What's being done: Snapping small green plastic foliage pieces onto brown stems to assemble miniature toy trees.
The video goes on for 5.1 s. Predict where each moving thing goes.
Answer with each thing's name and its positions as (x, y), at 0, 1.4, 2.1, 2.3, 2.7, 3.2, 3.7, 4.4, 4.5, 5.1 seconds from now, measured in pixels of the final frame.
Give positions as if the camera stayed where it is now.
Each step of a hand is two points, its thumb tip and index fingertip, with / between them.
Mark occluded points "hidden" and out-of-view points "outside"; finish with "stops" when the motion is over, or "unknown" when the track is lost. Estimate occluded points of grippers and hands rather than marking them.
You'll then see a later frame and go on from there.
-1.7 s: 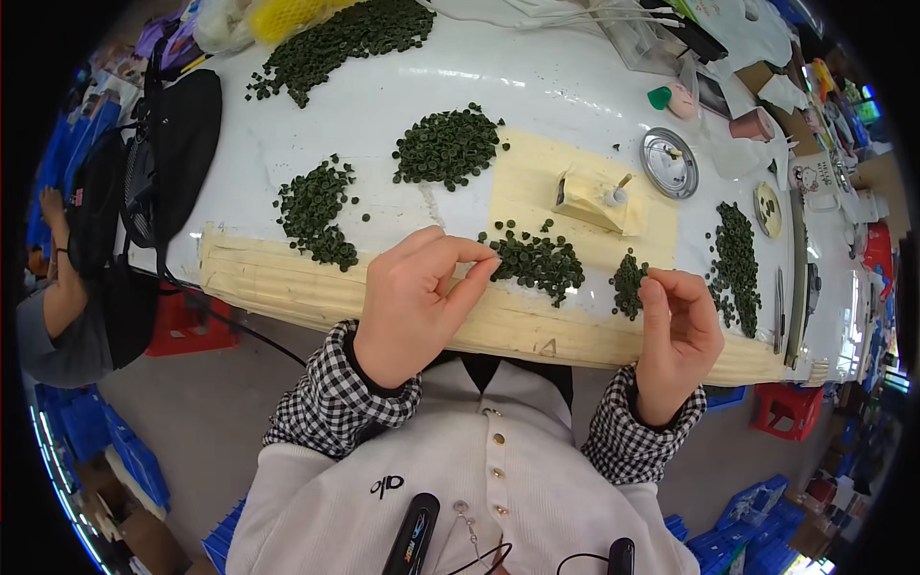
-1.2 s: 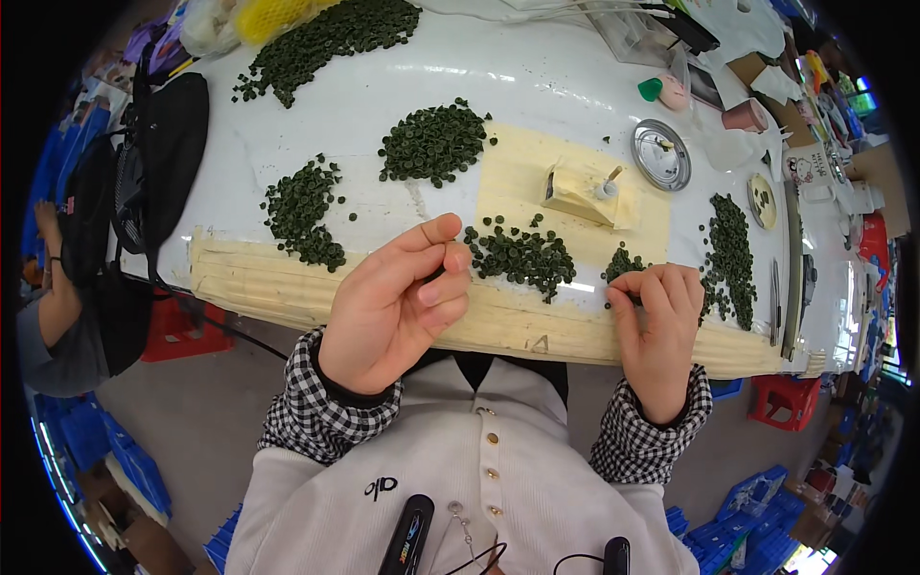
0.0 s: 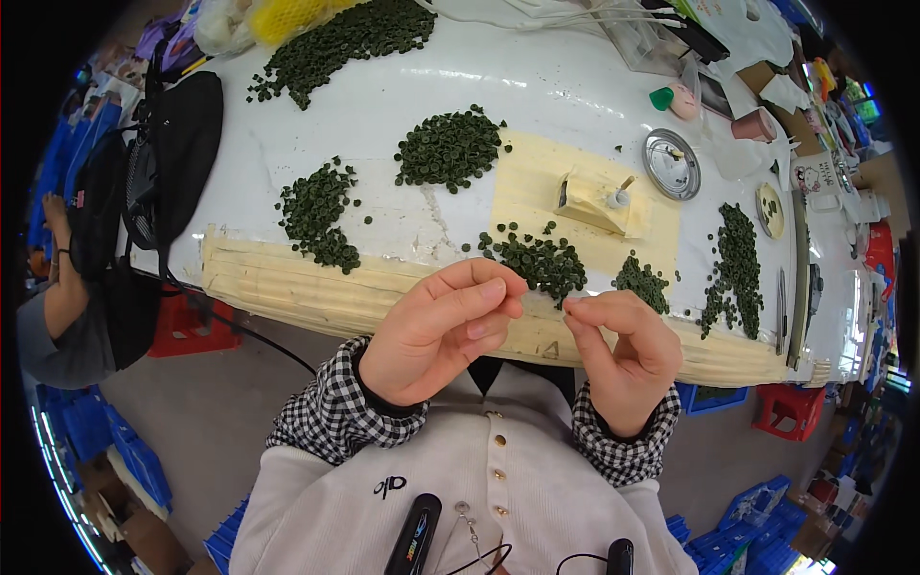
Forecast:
handful of small green foliage pieces: hidden (472, 302) (471, 306) (471, 307) (471, 309) (470, 314) (464, 301) (456, 283) (455, 301) (469, 308)
small green foliage cone: hidden (526, 307) (526, 313) (529, 310) (533, 305) (538, 312) (512, 268) hidden hidden hidden
left hand: (490, 284)/(523, 278) (506, 299)/(518, 298) (514, 294)/(527, 319) (525, 306)/(528, 330) (519, 318)/(527, 306) (521, 324)/(529, 309) (494, 280)/(495, 270) (451, 242)/(480, 246) (456, 247)/(488, 275) (478, 265)/(480, 332)
right hand: (579, 316)/(580, 304) (547, 315)/(558, 305) (534, 327)/(542, 319) (536, 334)/(551, 323) (544, 322)/(552, 308) (546, 318)/(550, 304) (626, 289)/(634, 281) (624, 300)/(634, 295) (630, 303)/(639, 299) (575, 319)/(578, 312)

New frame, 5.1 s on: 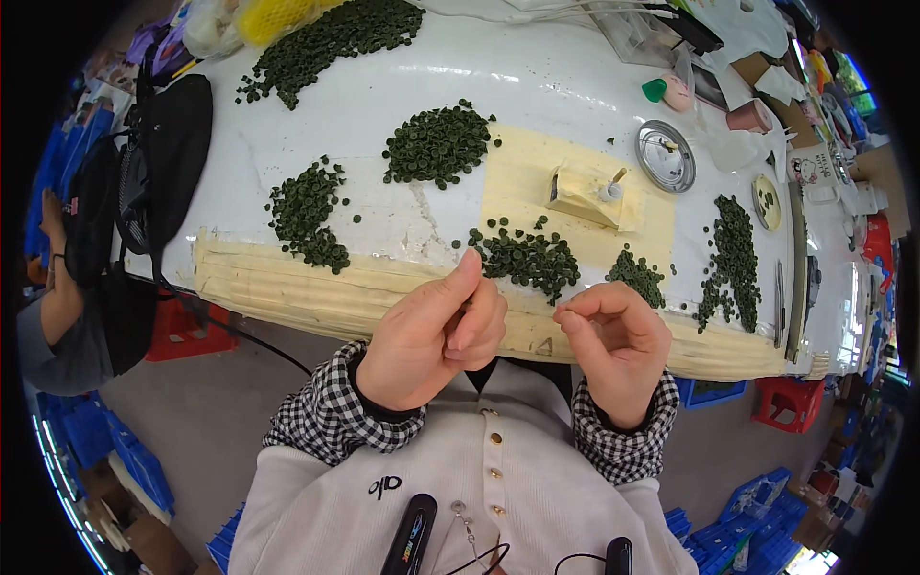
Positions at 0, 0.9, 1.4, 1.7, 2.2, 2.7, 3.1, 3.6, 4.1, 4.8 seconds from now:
handful of small green foliage pieces: (460, 306) (480, 316) (476, 314) (476, 314) (469, 300) (469, 306) (469, 301) (458, 305) (469, 305) (464, 317)
small green foliage cone: hidden (549, 309) (547, 312) (546, 313) (540, 298) (538, 303) (536, 298) (530, 295) (539, 307) (539, 306)
left hand: (468, 263)/(471, 331) (539, 316)/(541, 314) (529, 315)/(528, 323) (530, 316)/(537, 315) (511, 295)/(526, 287) (520, 312)/(531, 282) (517, 313)/(527, 287) (511, 309)/(522, 289) (522, 316)/(534, 293) (518, 319)/(527, 304)
right hand: (569, 315)/(572, 308) (557, 323)/(560, 310) (555, 323)/(560, 309) (562, 315)/(567, 303) (562, 313)/(569, 301) (556, 310)/(562, 295) (552, 307)/(563, 294) (544, 316)/(548, 293) (556, 316)/(559, 294) (554, 314)/(555, 296)

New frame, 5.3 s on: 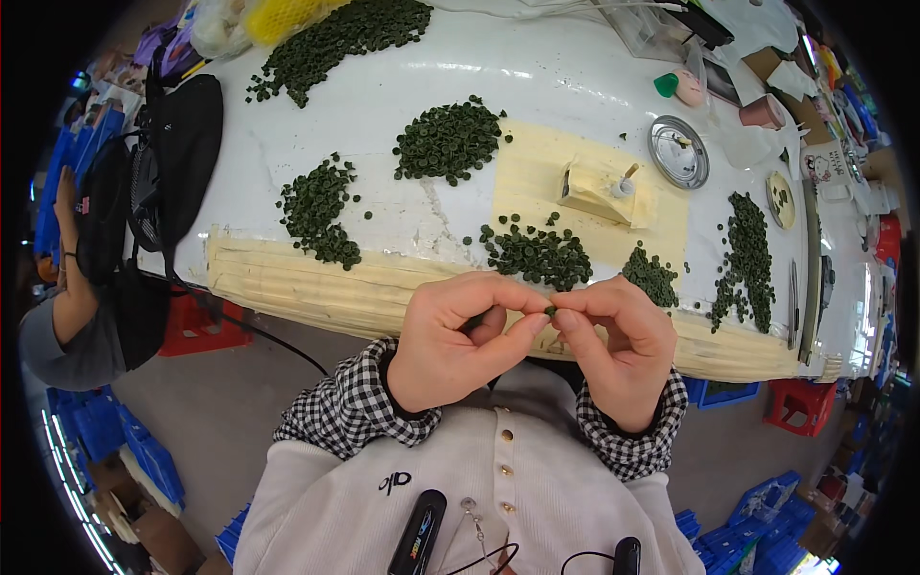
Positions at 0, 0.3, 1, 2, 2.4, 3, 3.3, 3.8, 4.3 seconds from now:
handful of small green foliage pieces: (473, 321) (471, 315) (473, 319) (444, 273) hidden hidden hidden hidden (481, 299)
left hand: (532, 324)/(539, 311) (527, 319)/(531, 306) (527, 329)/(532, 317) (441, 230)/(469, 221) (450, 237)/(477, 223) (480, 269)/(509, 262) (501, 293)/(523, 278) (510, 295)/(528, 285) (516, 300)/(537, 288)
right hand: (563, 316)/(563, 298) (563, 319)/(565, 304) (558, 329)/(558, 313) (592, 306)/(599, 289) (594, 301)/(601, 281) (592, 303)/(595, 280) (582, 310)/(583, 284) (581, 313)/(582, 292) (569, 316)/(583, 305)

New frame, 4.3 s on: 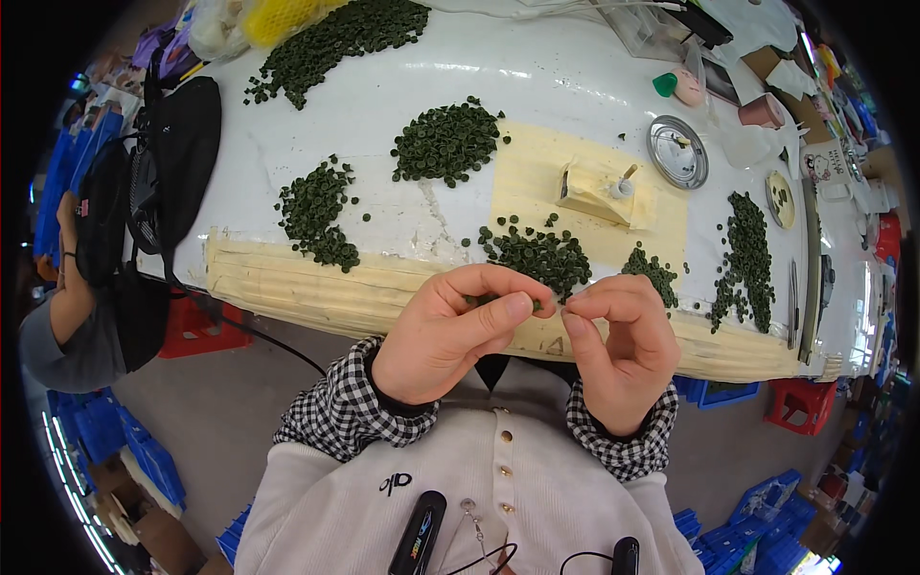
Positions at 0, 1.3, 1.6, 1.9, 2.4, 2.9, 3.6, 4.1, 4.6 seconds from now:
handful of small green foliage pieces: (480, 300) (481, 311) (482, 313) (481, 314) (479, 314) (456, 284) hidden hidden hidden
left hand: (515, 302)/(536, 290) (527, 316)/(540, 308) (529, 319)/(538, 312) (528, 323)/(536, 318) (526, 323)/(533, 318) (502, 274)/(508, 274) (467, 254)/(502, 271) (477, 266)/(499, 267) (477, 269)/(501, 272)
right hand: (569, 318)/(582, 306) (555, 321)/(558, 309) (558, 324)/(560, 302) (558, 323)/(555, 306) (555, 323)/(554, 304) (626, 294)/(635, 281) (625, 307)/(631, 299) (613, 312)/(619, 301) (637, 284)/(647, 268)

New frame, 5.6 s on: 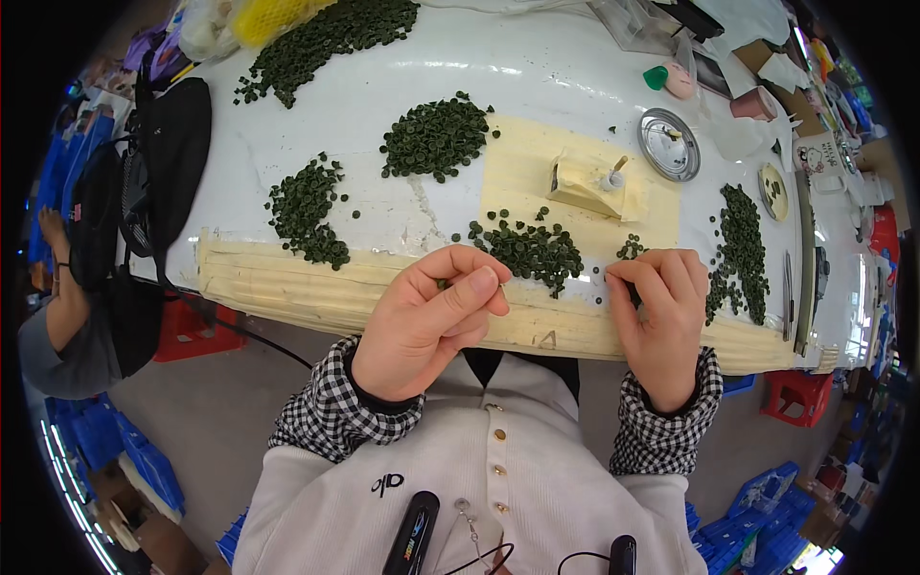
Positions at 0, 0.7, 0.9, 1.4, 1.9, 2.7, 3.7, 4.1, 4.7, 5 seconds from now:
handful of small green foliage pieces: (444, 285) (454, 295) (464, 299) (468, 300) (468, 305) (460, 304) (464, 312) (462, 313) (464, 316) (456, 307)
left hand: (476, 273)/(493, 281) (499, 300)/(509, 286) (513, 307)/(524, 289) (513, 307)/(528, 290) (520, 321)/(523, 300) (519, 324)/(523, 304) (519, 316)/(527, 313) (517, 314)/(525, 311) (517, 321)/(523, 315) (511, 301)/(513, 298)
right hand: (622, 281)/(627, 274) (630, 296)/(634, 277) (605, 308)/(603, 292) (570, 320)/(567, 294) (559, 319)/(565, 303) (547, 329)/(546, 309) (549, 323)/(552, 307) (543, 316)/(555, 304) (545, 323)/(546, 310) (564, 309)/(565, 290)

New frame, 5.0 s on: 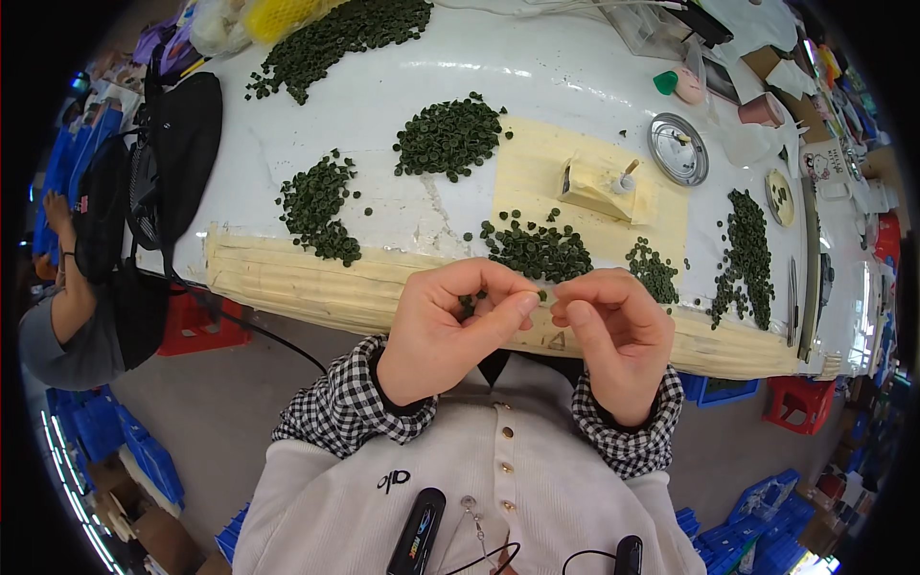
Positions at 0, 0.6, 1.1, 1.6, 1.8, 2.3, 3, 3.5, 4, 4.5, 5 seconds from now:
handful of small green foliage pieces: (467, 305) (448, 285) (454, 292) hidden hidden hidden hidden (482, 301) (486, 298) (482, 309) (479, 312)
small green foliage cone: hidden hidden hidden hidden hidden hidden (530, 293) (543, 304) (536, 303) (547, 310) (548, 311)
left hand: (523, 300)/(524, 297) (439, 240)/(470, 249) (446, 239)/(484, 256) (487, 260)/(532, 253) (487, 280)/(521, 277) (496, 271)/(532, 263) (509, 295)/(536, 278) (525, 311)/(537, 294) (521, 306)/(534, 291) (534, 316)/(545, 307) (529, 321)/(539, 308)
right hand: (574, 310)/(575, 291) (617, 280)/(627, 277) (626, 269)/(633, 262) (610, 307)/(610, 282) (600, 311)/(603, 289) (586, 313)/(589, 296) (571, 316)/(578, 300) (552, 315)/(559, 298) (547, 327)/(552, 306) (557, 319)/(563, 305) (560, 312)/(563, 302)

